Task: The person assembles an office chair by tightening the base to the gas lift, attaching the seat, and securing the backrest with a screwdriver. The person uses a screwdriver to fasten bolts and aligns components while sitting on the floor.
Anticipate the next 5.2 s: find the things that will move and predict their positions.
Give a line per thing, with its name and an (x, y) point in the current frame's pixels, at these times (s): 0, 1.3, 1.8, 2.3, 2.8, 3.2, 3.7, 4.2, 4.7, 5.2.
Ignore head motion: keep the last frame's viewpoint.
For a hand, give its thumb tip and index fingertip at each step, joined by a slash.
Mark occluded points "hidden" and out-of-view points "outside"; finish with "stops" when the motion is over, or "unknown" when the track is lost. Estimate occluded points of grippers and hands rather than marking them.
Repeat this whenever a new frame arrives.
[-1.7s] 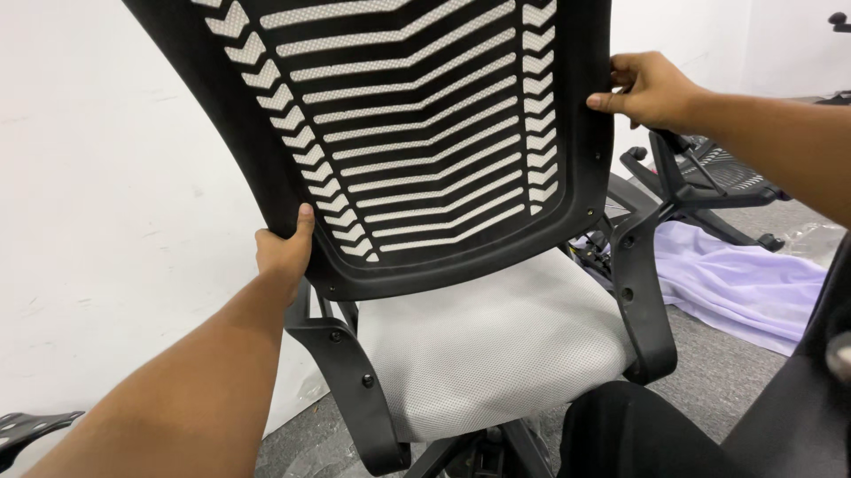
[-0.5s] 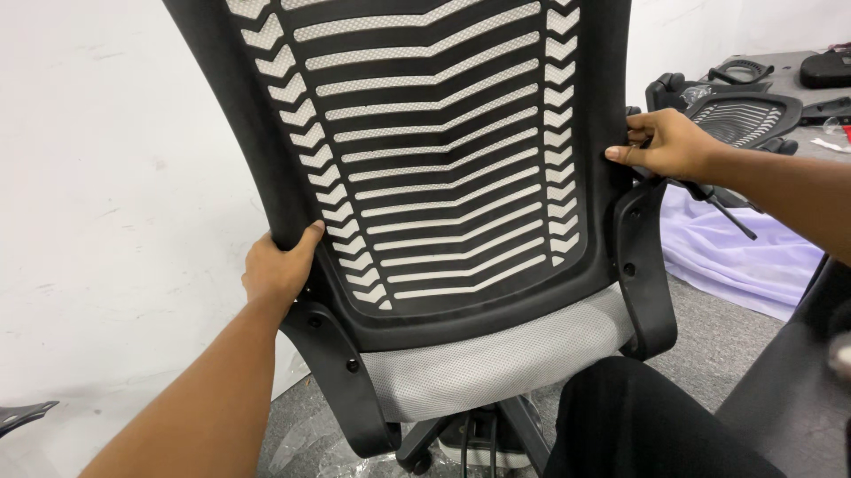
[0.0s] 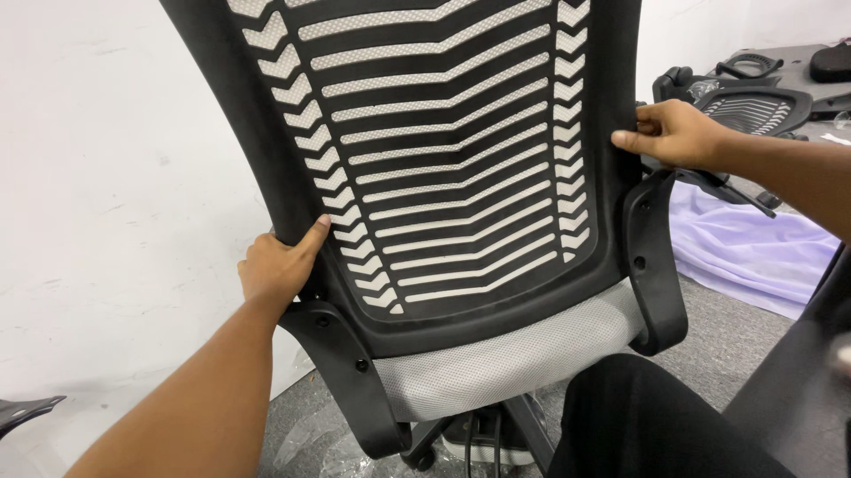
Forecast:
black slatted chair backrest: (439, 153) (438, 154) (426, 165) (390, 180) (381, 173) (377, 172) (373, 191) (377, 190) (392, 186) (390, 190)
office chair with white seat and armrests: (508, 358) (510, 365) (499, 367) (474, 369) (460, 376) (452, 391) (445, 395) (456, 389) (473, 377) (469, 379)
black-handled screwdriver: (718, 189) (709, 238) (697, 242) (645, 243) (540, 316) (457, 351) (431, 354) (453, 371) (461, 379) (463, 377)
left hand: (329, 222)/(300, 256) (321, 254)/(304, 280) (308, 253)/(285, 284) (277, 271)/(255, 297) (287, 302)/(245, 340) (283, 318)/(337, 325) (285, 294)/(280, 298) (309, 309)/(288, 336) (343, 359)/(300, 325) (344, 355)/(303, 332)
right hand: (616, 140)/(639, 122) (587, 153)/(650, 140) (565, 166)/(622, 150) (527, 168)/(581, 156) (416, 268)/(420, 267) (336, 346)/(344, 323) (321, 297)/(333, 304) (359, 323)/(361, 322) (368, 322)/(371, 323) (366, 328)/(370, 325)

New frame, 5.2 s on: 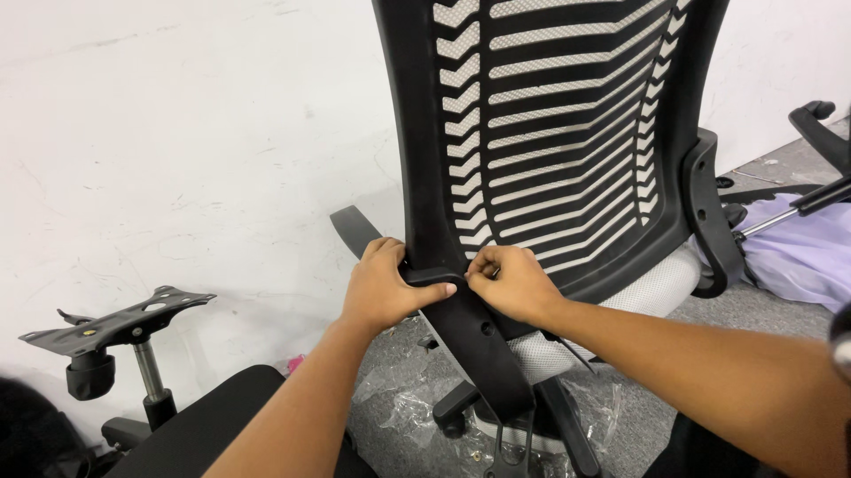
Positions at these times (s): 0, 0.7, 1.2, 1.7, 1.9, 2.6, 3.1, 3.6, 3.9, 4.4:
black slatted chair backrest: (556, 133) (515, 128) stops
office chair with white seat and armrests: (574, 335) (588, 317) (592, 316) (594, 295) stops
black-handled screwdriver: (556, 339) (588, 361) (583, 355) (535, 284) (562, 262) outside outside outside outside outside
left hand: (448, 295)/(410, 269) (442, 293)/(449, 302) (438, 299)/(448, 317) (507, 278)/(567, 321) (549, 249)/(602, 250) outside outside outside outside outside
right hand: (469, 275)/(471, 274) (502, 296)/(501, 300) (491, 283)/(498, 297) (508, 185)/(511, 231) (541, 179)/(542, 227) outside outside outside outside outside

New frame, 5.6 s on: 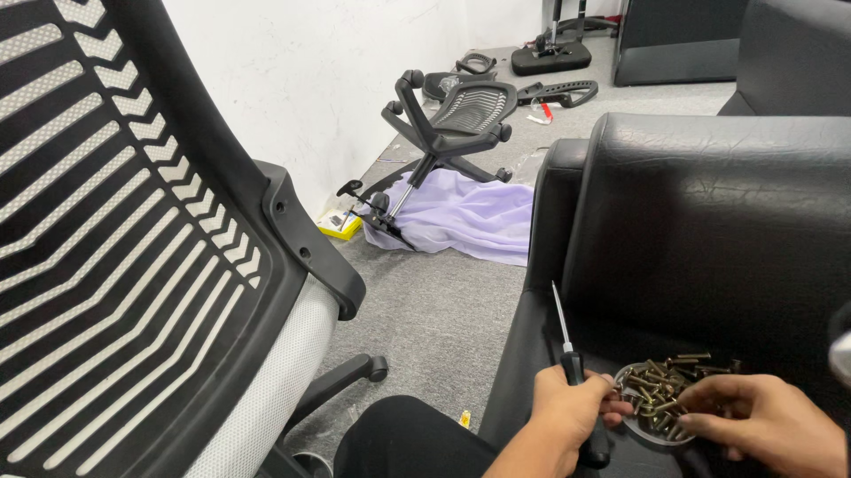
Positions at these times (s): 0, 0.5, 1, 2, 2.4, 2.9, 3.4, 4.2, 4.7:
black-handled screwdriver: (570, 358) (574, 359) (575, 361) (580, 359) (568, 353) (584, 319) (526, 286) (372, 273) (314, 306)
handful of brass bolts: hidden (690, 409) (675, 414) (688, 393) (693, 385) (670, 361) (595, 310) (412, 256) (343, 286)
single brass bolt: hidden hidden hidden hidden hidden (635, 331) (563, 291) (390, 246) (315, 284)
left hand: (606, 375)/(605, 382) (611, 375)/(610, 382) (611, 380)/(606, 385) (617, 374)/(614, 379) (607, 362)/(616, 372) (622, 321)/(631, 336) (549, 269)/(563, 298) (353, 249)/(380, 256) (294, 281)/(316, 277)
right hand: (695, 425)/(696, 412) (671, 435)/(678, 418) (661, 438)/(665, 418) (656, 424)/(656, 411) (692, 372)/(683, 378) (649, 322)/(629, 342) (579, 287)/(567, 283) (383, 217)/(382, 238) (303, 262)/(302, 280)

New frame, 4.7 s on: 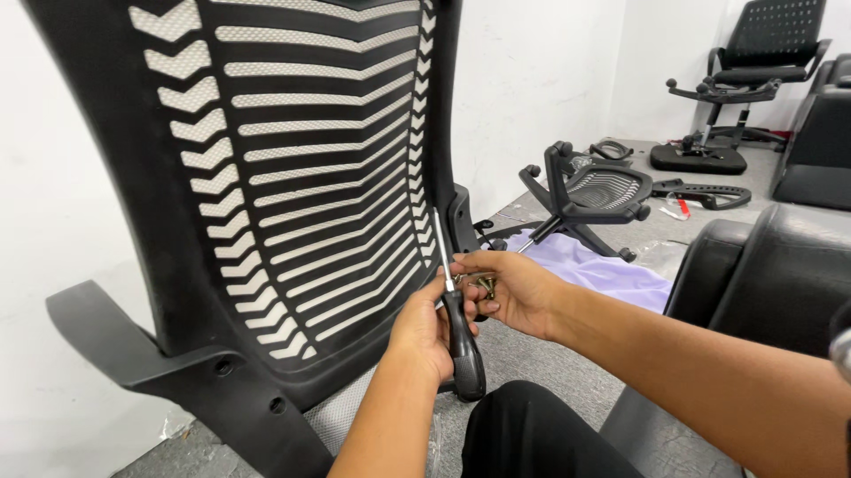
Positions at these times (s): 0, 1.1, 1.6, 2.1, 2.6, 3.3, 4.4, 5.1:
black slatted chair backrest: (299, 166) (299, 166) (299, 166) (299, 166) (299, 166) (334, 186) (345, 217) (343, 224)
office chair with white seat and armrests: (348, 412) (348, 412) (348, 412) (348, 412) (348, 412) (431, 342) (395, 374) (392, 370)
black-handled screwdriver: (452, 295) (365, 366) (344, 389) (324, 339) (320, 324) (305, 318) (293, 326) (302, 321)
single brass bolt: (460, 278) (273, 335) (241, 360) (268, 363) (291, 366) (294, 355) (272, 367) (281, 371)
left hand: (443, 271)/(460, 273) (262, 341)/(273, 336) (234, 359)/(247, 369) (255, 362)/(267, 371) (283, 357)/(285, 379) (251, 352)/(218, 314) (271, 379)/(220, 324) (277, 377)/(219, 325)
right hand: (461, 257)/(452, 271) (394, 387)/(407, 410) (378, 406)/(389, 426) (335, 371)/(331, 376) (295, 373)/(300, 377) (295, 367)/(294, 364) (271, 369)/(276, 374) (287, 373)/(289, 369)

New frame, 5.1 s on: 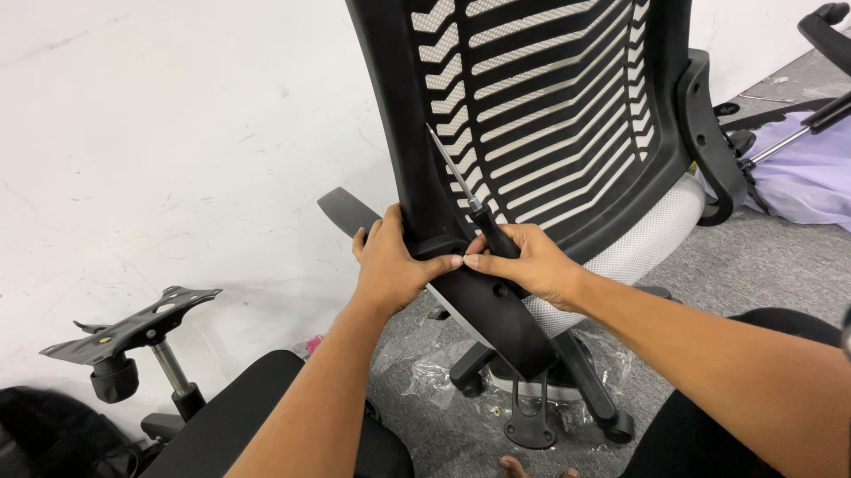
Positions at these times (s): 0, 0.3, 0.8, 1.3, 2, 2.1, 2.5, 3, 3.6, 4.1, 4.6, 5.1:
black slatted chair backrest: (535, 104) (534, 102) (539, 102) (530, 95) (501, 47) (506, 40) (507, 40) (501, 49) (501, 57) (499, 63) (502, 62) (506, 56)
office chair with white seat and armrests: (605, 272) (607, 264) (611, 262) (605, 269) (583, 260) (590, 255) (581, 261) (580, 264) (579, 264) (578, 259) (580, 262) (586, 258)
black-handled screwdriver: (481, 215) (471, 222) (480, 216) (497, 223) (525, 264) (523, 266) (514, 274) (526, 284) (528, 285) (527, 282) (532, 282) (535, 279)
single brass bolt: (463, 260) (459, 260) (459, 254) (459, 249) (444, 240) (447, 240) (445, 245) (444, 241) (445, 241) (444, 242) (451, 240) (453, 238)
left hand: (459, 265)/(409, 215) (457, 264)/(410, 216) (462, 260)/(413, 215) (454, 257)/(412, 212) (442, 246)/(394, 197) (443, 246)/(396, 197) (443, 252)/(399, 199) (438, 249)/(394, 199) (441, 249)/(393, 199) (442, 246)/(394, 195) (450, 239)/(399, 195) (445, 245)/(393, 193)
right hand: (469, 262)/(469, 259) (466, 270)/(470, 266) (464, 257)/(475, 257) (477, 265)/(494, 261) (530, 279)/(532, 292) (531, 286)/(542, 293) (534, 291)/(528, 300) (546, 298)/(555, 316) (555, 289)/(542, 315) (561, 285)/(557, 307) (567, 285)/(564, 308) (566, 289)/(575, 306)

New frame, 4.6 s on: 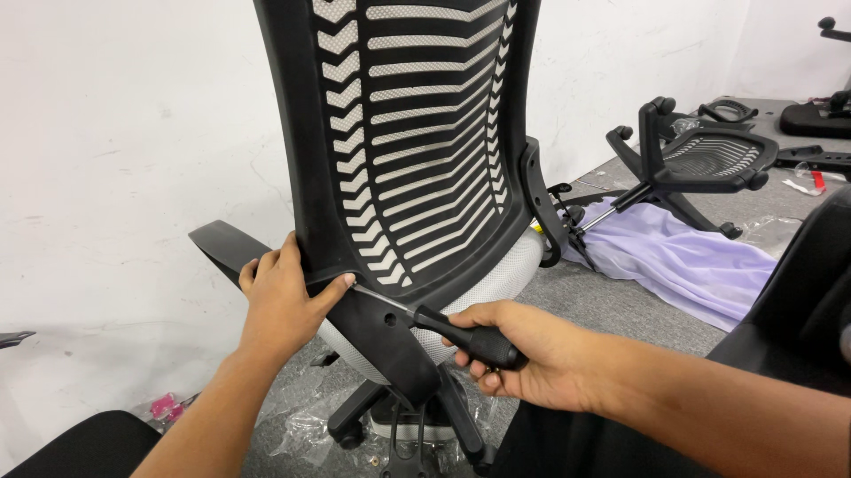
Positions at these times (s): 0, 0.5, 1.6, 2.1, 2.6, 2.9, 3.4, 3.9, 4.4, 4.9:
left hand: (352, 280)/(302, 236) (346, 287)/(296, 233) (346, 287)/(295, 230) (349, 279)/(291, 234) (347, 289)/(294, 234) (348, 283)/(292, 234) (351, 277)/(291, 234) (354, 275)/(262, 249) (377, 285)/(389, 292) (357, 282)/(361, 309)
right hand: (458, 321)/(455, 342) (457, 324)/(464, 339) (462, 305)/(453, 336) (456, 315)/(449, 337) (457, 318)/(459, 332) (456, 306)/(455, 328) (457, 317)/(446, 337) (451, 321)/(458, 332) (447, 317)/(443, 341) (443, 320)/(439, 355)

